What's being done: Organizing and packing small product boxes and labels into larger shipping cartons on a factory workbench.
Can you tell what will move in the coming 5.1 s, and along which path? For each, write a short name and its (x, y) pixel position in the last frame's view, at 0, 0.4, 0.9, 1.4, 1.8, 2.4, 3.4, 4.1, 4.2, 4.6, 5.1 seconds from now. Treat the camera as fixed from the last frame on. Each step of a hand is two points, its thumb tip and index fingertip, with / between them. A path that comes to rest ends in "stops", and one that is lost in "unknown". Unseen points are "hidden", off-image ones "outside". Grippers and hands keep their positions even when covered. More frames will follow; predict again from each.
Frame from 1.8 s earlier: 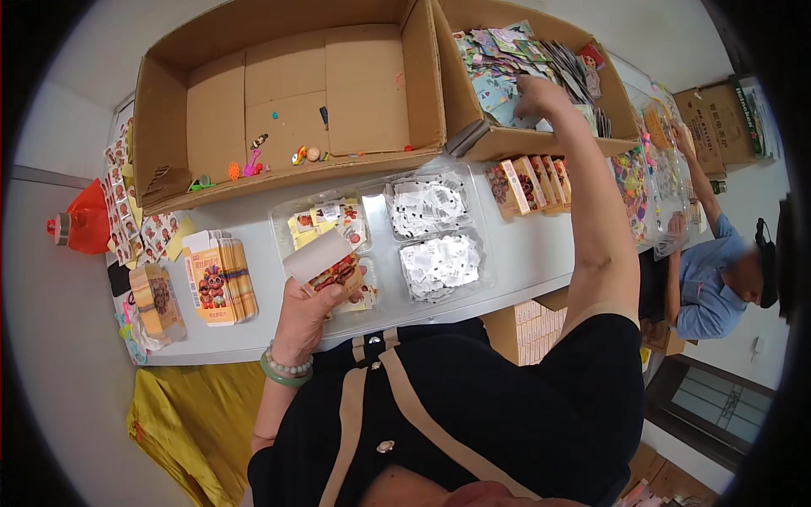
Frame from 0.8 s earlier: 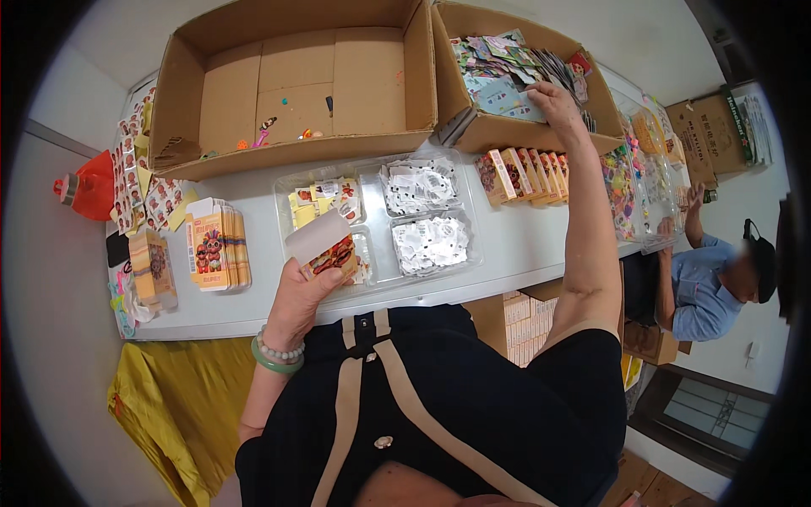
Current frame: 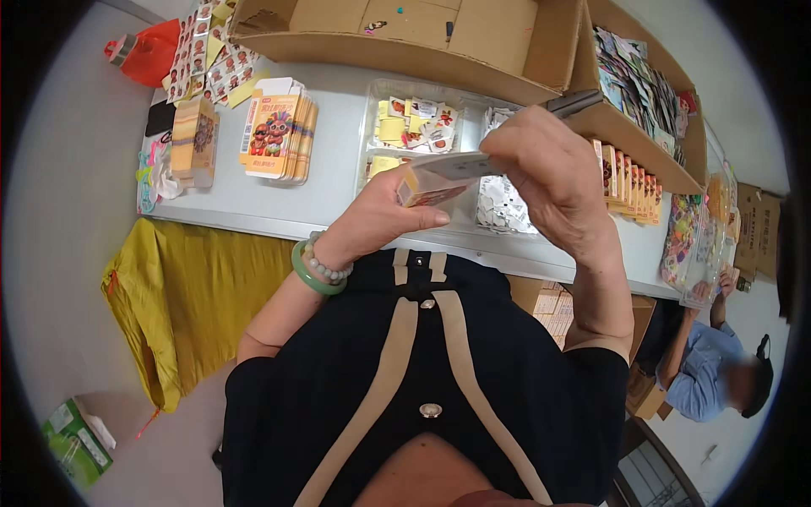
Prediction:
small orange printed product box: (433, 184) (413, 162) (371, 144) (406, 161) (421, 174) (426, 177) (346, 139) (355, 151) (358, 150) (399, 176) (383, 148)
light blue printed card: (459, 165) (410, 155) (367, 134) (405, 154) (424, 165) (428, 169) (340, 130) (347, 142) (350, 142) (362, 143) (377, 144)
small yellow-backed sticker: hidden hidden hidden hidden hidden hidden hidden (422, 192) (420, 186) (436, 169) hidden
left hand: (450, 220)/(455, 171) (429, 200)/(436, 166) (396, 168)/(398, 146) (424, 192)/(426, 164) (434, 207)/(435, 173) (438, 212)/(439, 175) (373, 174)/(377, 135) (372, 177)/(379, 148) (375, 177)/(381, 148) (411, 203)/(415, 154) (397, 183)/(398, 138)
right hand: (505, 161)/(494, 146) (495, 157)/(480, 121) (515, 188)/(511, 174) (510, 192)/(513, 189) (491, 206)/(491, 187) (514, 190)/(509, 187) (476, 167)/(473, 157) (439, 188)/(440, 180) (442, 183)/(442, 176) (461, 174)/(450, 164) (489, 95)/(481, 83)

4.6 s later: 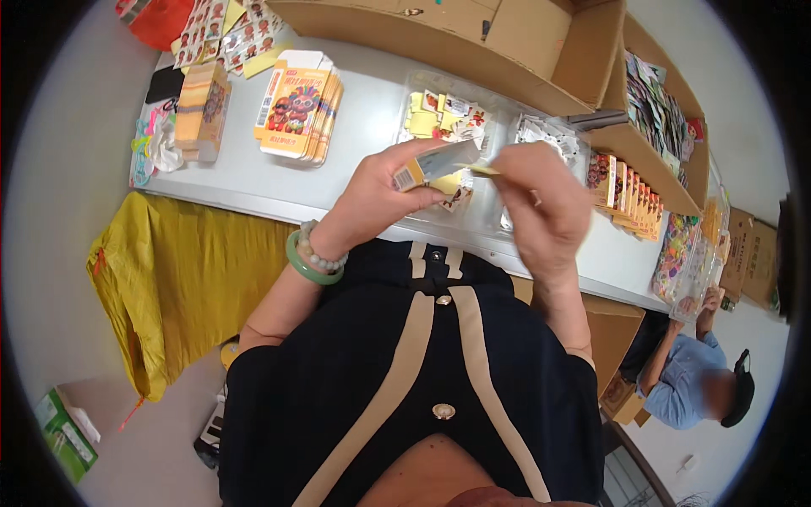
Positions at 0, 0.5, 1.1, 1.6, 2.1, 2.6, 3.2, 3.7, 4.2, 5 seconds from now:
small orange printed product box: (431, 169) (418, 128) (406, 92) (412, 98) (409, 84) (445, 121) (464, 172) (460, 197) (465, 248) (473, 270)
light blue printed card: (401, 132) (414, 137) (404, 121) (410, 128) (410, 100) hidden hidden hidden (464, 221) hidden
small yellow plastic toy: hidden hidden hidden hidden (452, 5) (444, 112) (454, 179) (445, 199) hidden hidden
small wooden spinning top: hidden hidden hidden hidden (455, 20) (476, 32) (508, 53) hidden hidden hidden
left hand: (442, 198)/(448, 149) (431, 176)/(432, 130) (428, 146)/(432, 116) (429, 156)/(440, 121) (434, 136)/(435, 110) (468, 169)/(470, 136) (472, 214)/(480, 162) (460, 224)/(465, 183) (449, 211)/(470, 210) (459, 241)/(470, 231)
right hand: (502, 177)/(498, 166) (537, 103)/(533, 92) (441, 43)/(417, 27) (449, 57)/(430, 52) (453, 12)/(442, 8) (483, 103)/(457, 77) (537, 69)/(534, 46) (500, 183)/(469, 172) (488, 216)/(465, 213) (483, 250)/(481, 240)

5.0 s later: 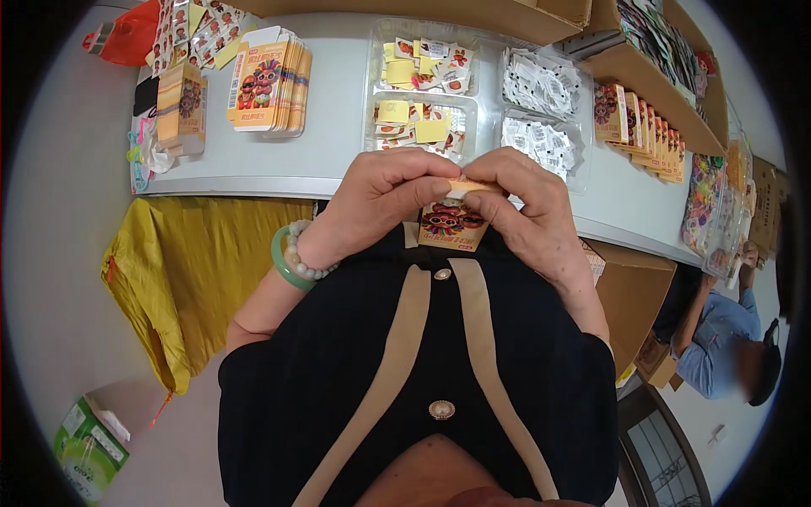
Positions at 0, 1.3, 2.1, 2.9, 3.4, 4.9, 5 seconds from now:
small orange printed product box: (455, 217) (448, 216) (464, 170) (610, 102) stops
small orange printed product box: (258, 82) (258, 82) (258, 82) (258, 82) (258, 82) (407, 139) (411, 135)
left hand: (445, 188)/(458, 176) (440, 193)/(452, 171) (432, 150)/(443, 130) (398, 122)/(402, 112) (375, 117)/(367, 90) (392, 128)/(400, 96) (404, 136)/(417, 107)
right hand: (475, 196)/(471, 184) (476, 199)/(464, 178) (466, 195)/(482, 133) (624, 113)/(632, 107) (474, 123)/(467, 112) (449, 126)/(448, 118) (450, 128)/(449, 120)

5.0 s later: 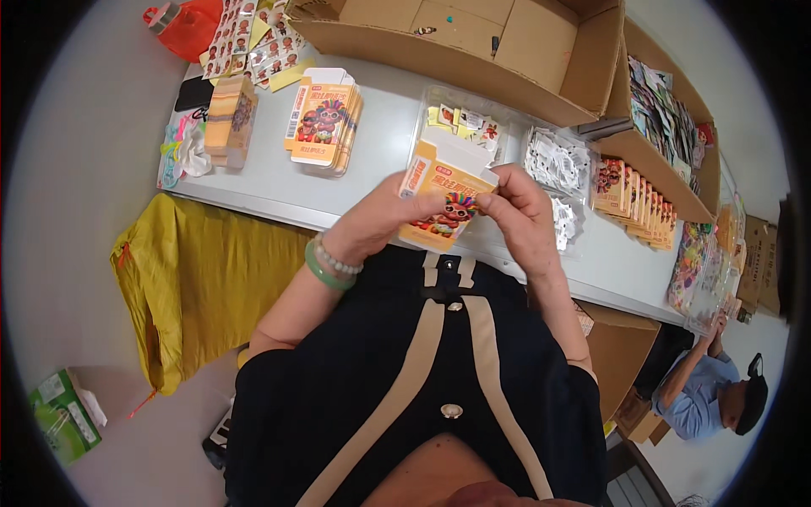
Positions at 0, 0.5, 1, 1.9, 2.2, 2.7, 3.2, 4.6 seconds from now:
small orange printed product box: (445, 196) (451, 200) (446, 230) (462, 198) (465, 198) (471, 220) (471, 231) (471, 242)
left hand: (442, 197)/(450, 171) (444, 180)/(474, 177) (430, 224)/(487, 228) (467, 191)/(477, 171) (456, 198)/(462, 173) (458, 214)/(456, 182) (465, 219)/(467, 202) (466, 235)/(481, 208)
right hand: (479, 195)/(479, 188) (479, 200)/(475, 162) (493, 255)/(469, 211) (486, 196)/(482, 183) (487, 201)/(499, 166) (495, 223)/(497, 202) (500, 219)/(499, 195) (502, 232)/(484, 214)

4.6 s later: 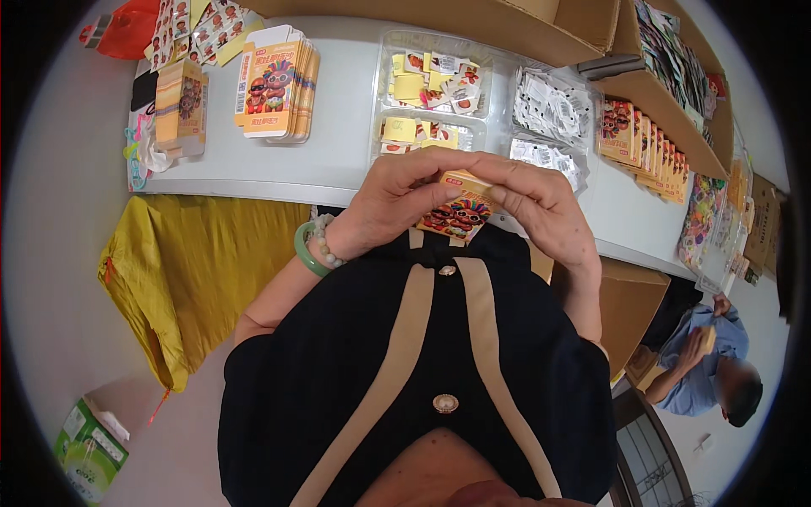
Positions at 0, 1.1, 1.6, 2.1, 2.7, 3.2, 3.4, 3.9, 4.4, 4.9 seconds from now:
small orange printed product box: (457, 205) (450, 160) (488, 142) (466, 118) (455, 97) (448, 107) (452, 101) (434, 108) (373, 76) (354, 84)
light blue printed card: hidden hidden hidden hidden (638, 44) (680, 53) (668, 34) (481, 85) (369, 60) (348, 67)
small yellow-backed sticker: hidden hidden hidden hidden hidden hidden hidden hidden (427, 153) (438, 141)
left hand: (452, 195)/(469, 163) (418, 116)/(427, 104) (441, 102)/(452, 107) (485, 167)/(486, 108) (466, 126)/(468, 96) (458, 141)/(461, 102) (463, 137)/(463, 98) (450, 147)/(457, 108) (391, 94)/(401, 77) (375, 92)/(379, 72)
right hand: (495, 190)/(472, 171) (491, 187)/(474, 168) (521, 163)/(522, 127) (639, 28)/(637, 17) (647, 53)/(651, 57) (692, 73)/(692, 70) (688, 66)/(696, 37) (550, 100)/(521, 64) (526, 86)/(515, 54) (436, 170)/(421, 157)

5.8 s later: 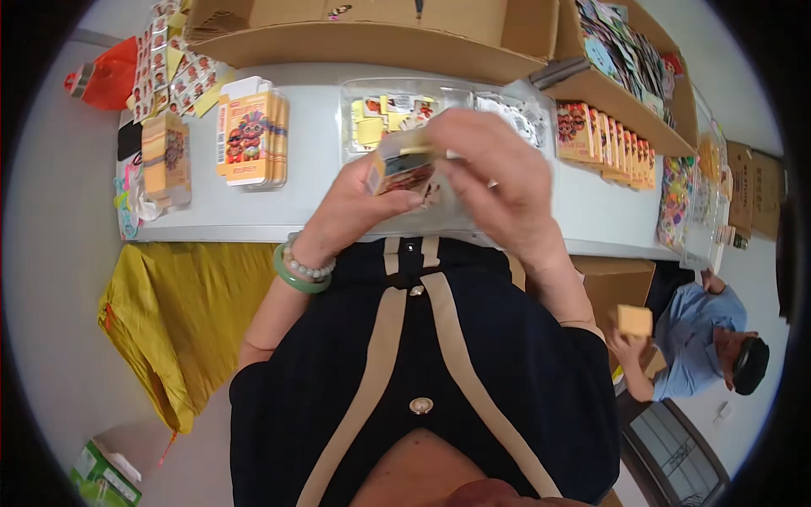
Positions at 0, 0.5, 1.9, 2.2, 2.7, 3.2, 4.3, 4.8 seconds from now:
small orange printed product box: (403, 167) (384, 153) (420, 172) (434, 183) (386, 153) (334, 139) (339, 124) (374, 119)
light blue printed card: (408, 164) hidden (420, 168) hidden hidden hidden (338, 127) hidden
small white sachet: hidden hidden (532, 176) (453, 167) hidden hidden hidden hidden
green plastic toy: (260, 37) (260, 37) (260, 37) (260, 37) (260, 37) (260, 37) outside (368, 76)
left hand: (420, 201)/(423, 160) (393, 160)/(416, 137) (428, 203)/(430, 178) (447, 218)/(454, 175) (400, 189)/(404, 137) (348, 153)/(367, 131) (355, 146)/(364, 112) (397, 148)/(392, 114)
right hand: (450, 161)/(438, 143) (530, 175)/(527, 167) (537, 171)/(535, 171) (475, 174)/(475, 160) (419, 113)/(407, 92) (312, 36)/(292, 35) (330, 13)/(323, 12) (407, 70)/(384, 58)

